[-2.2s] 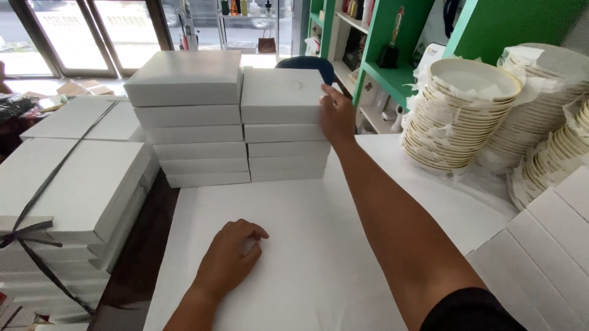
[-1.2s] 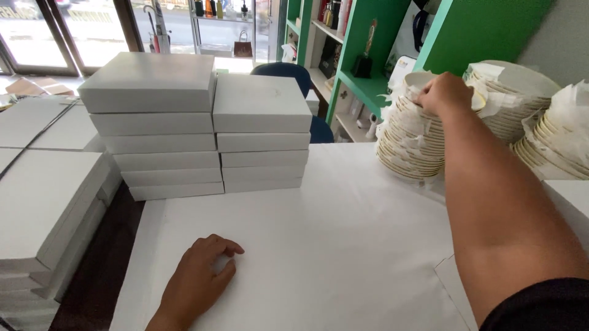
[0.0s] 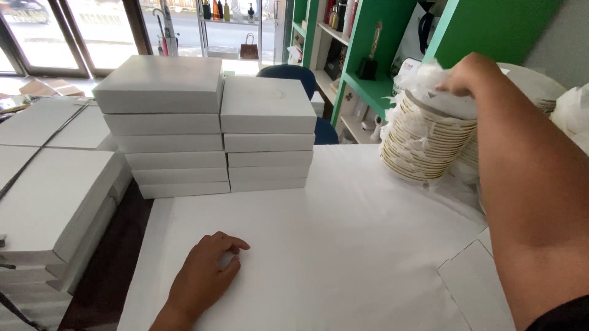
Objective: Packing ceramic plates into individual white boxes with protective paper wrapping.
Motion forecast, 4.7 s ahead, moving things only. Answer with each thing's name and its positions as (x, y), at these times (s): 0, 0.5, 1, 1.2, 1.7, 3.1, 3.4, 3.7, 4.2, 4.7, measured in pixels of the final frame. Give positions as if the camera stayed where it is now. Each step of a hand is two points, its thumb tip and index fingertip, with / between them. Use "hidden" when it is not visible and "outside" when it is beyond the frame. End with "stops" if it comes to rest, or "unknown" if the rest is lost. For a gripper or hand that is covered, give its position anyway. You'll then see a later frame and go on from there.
white plate with yellow rim: (447, 92) (474, 62) outside (463, 11) (282, 297) (300, 285) (353, 218) (350, 230) (355, 237) (355, 237)
white plate with yellow rim: hidden (482, 65) outside (473, 12) (282, 307) outside stops
thin white wrapping paper sheet: hidden (484, 57) outside (473, 7) hidden outside outside outside outside (275, 329)
left hand: (231, 260)/(248, 250) (231, 257)/(249, 249) (231, 255)/(248, 247) (235, 249)/(249, 242) (199, 230)/(255, 235) (230, 246)/(252, 254) (237, 265)/(239, 260) (229, 307)/(221, 304) (232, 271)/(236, 273) (204, 248)/(209, 257)
right hand: (431, 87)/(461, 76) (479, 55)/(496, 64) (505, 1)/outside (453, 23)/(467, 48) outside/(269, 318) (332, 258)/(338, 249) (381, 222)/(382, 212) (378, 233)/(383, 226) (349, 233)/(369, 232) (335, 252)/(329, 249)

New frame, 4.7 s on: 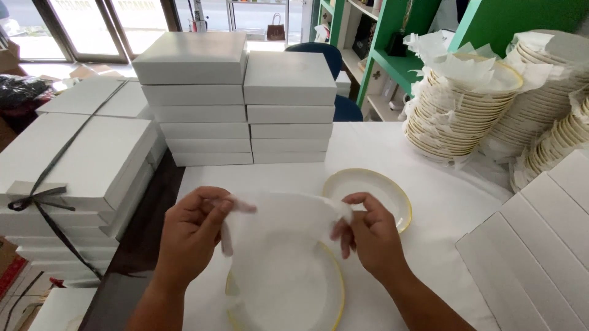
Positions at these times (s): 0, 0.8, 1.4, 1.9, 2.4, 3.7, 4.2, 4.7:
white plate with yellow rim: (368, 201) (368, 201) (368, 201) (368, 201) (368, 201) (310, 238) (295, 271) (292, 285)
thin white wrapping paper sheet: (281, 248) (294, 227) (304, 248) (295, 279) (280, 297) (280, 297) (280, 297) hidden
left hand: (228, 200)/(231, 208) (239, 254)/(241, 262) (234, 267)/(233, 274) (224, 276)/(212, 273) (261, 239)/(258, 221) (247, 233)/(250, 239) (247, 233)/(248, 242) (254, 232)/(249, 246)
right hand: (349, 216)/(343, 213) (377, 202)/(359, 210) (342, 238)/(330, 217) (334, 242)/(341, 225) (346, 222)/(355, 215) (362, 219)/(354, 204) (343, 238)/(322, 230) (338, 246)/(316, 243)

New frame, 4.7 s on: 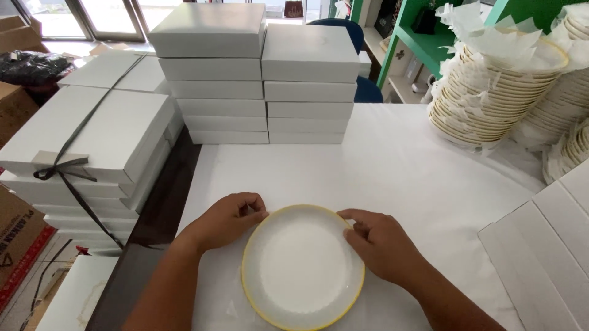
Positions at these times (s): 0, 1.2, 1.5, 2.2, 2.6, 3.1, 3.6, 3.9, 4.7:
white plate with yellow rim: (303, 267) (317, 262) (310, 260) stops
white plate with yellow rim: (302, 272) (316, 266) (315, 263) (315, 263) (315, 263) (315, 263) (315, 263) hidden hidden
white box with gold emblem: (85, 294) (85, 294) (85, 294) (85, 294) (95, 295) (68, 296) outside (232, 205) (304, 165)
left hand: (266, 213)/(260, 226) (283, 228)/(255, 244) (227, 184)/(212, 203) outside (58, 322)/outside (31, 317)/outside outside (177, 164)/(177, 163) (289, 181)/(260, 144)
right hand: (351, 230)/(329, 227) (352, 221)/(352, 222) (374, 196)/(364, 202) (368, 189)/(372, 197) (367, 192)/(371, 200) (363, 202)/(364, 208) (370, 186)/(372, 195) (310, 229)/(371, 125) (327, 180)/(342, 137)

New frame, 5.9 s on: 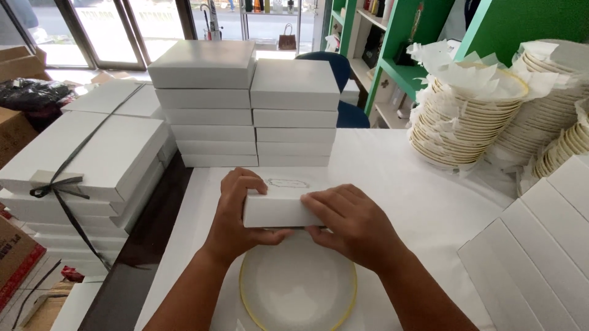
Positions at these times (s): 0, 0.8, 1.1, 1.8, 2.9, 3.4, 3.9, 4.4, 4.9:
white plate with yellow rim: (298, 280) (298, 280) (298, 280) (298, 280) (298, 280) (298, 280) (298, 280) (342, 275) (347, 273)
white box with gold emblem: (287, 200) (298, 192) (299, 194) (299, 192) (298, 187) (306, 185) (306, 177) (312, 190) (313, 194)
left hand: (291, 230)/(264, 193) (262, 196)/(262, 194) (261, 196)/(261, 192) (251, 180)/(261, 195) (269, 203)/(249, 177) (238, 204)/(263, 195) (249, 206)/(273, 174) (268, 222)/(286, 194) (278, 233)/(296, 216)
right hand: (309, 225)/(301, 201) (331, 193)/(337, 177) (329, 202)/(333, 187) (321, 199)/(354, 169) (350, 174)/(345, 172) (364, 168)/(357, 169) (352, 241)/(374, 260) (386, 263)/(389, 279) (393, 292)/(388, 287)

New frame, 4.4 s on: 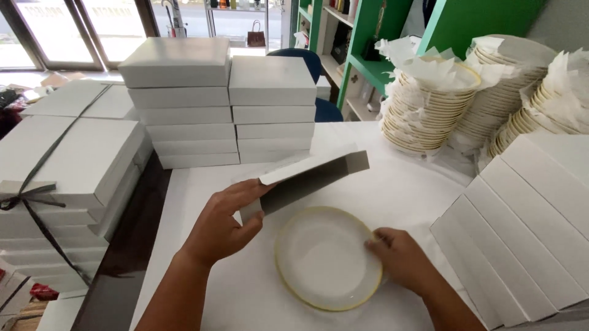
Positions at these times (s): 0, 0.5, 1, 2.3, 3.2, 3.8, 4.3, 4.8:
white plate with yellow rim: (329, 257) (333, 256) (365, 254) hidden hidden hidden hidden hidden
white plate with yellow rim: (328, 262) (331, 260) (361, 260) hidden hidden (298, 175) (299, 184) (304, 187)
thin white wrapping paper sheet: hidden (351, 315) (356, 309) hidden hidden (302, 156) (300, 166) hidden
white box with gold emblem: (296, 180) (298, 183) (304, 187) (335, 196) (333, 190) (301, 195) (299, 199) (302, 200)
left hand: (256, 214)/(272, 185) (266, 223)/(283, 206) (284, 240)/(295, 231) (372, 311)/(371, 270) (296, 225)/(305, 195) (279, 217)/(265, 191) (275, 215)/(233, 175) (265, 203)/(254, 187)
right hand: (368, 243)/(371, 257) (375, 268)/(370, 265) (410, 272)/(412, 273) (386, 230)/(375, 224) (428, 177)/(394, 185) (312, 203)/(328, 186) (316, 202)/(340, 173) (346, 192)/(383, 148)

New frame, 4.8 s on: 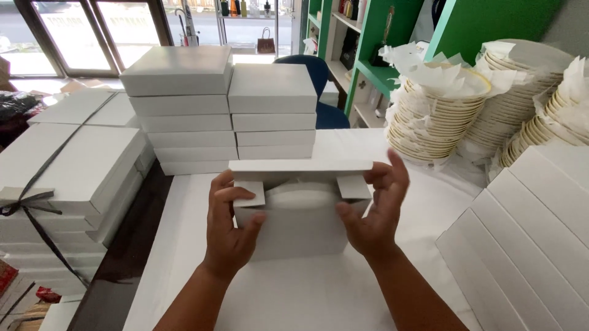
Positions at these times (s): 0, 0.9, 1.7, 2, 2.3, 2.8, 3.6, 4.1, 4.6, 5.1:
white box with gold emblem: (298, 211) (301, 217) (302, 219) (302, 218) (298, 218) (292, 219) (307, 235) (310, 298) (375, 205) (357, 159)
left hand: (260, 213)/(250, 197) (240, 199)/(247, 199) (261, 215)/(249, 205) (273, 220)/(250, 208) (271, 222)/(254, 210) (278, 210)/(277, 207) (287, 260)/(271, 214) outside (271, 257)/(268, 247) (257, 249)/(258, 247)
right hand: (344, 203)/(383, 159) (371, 196)/(367, 187) (380, 197)/(367, 193) (340, 210)/(362, 193) (339, 204)/(339, 197) (296, 212)/(285, 205) (393, 224)/(399, 196) (367, 329)/(368, 315) (423, 223)/(429, 213) (392, 167)/(392, 166)

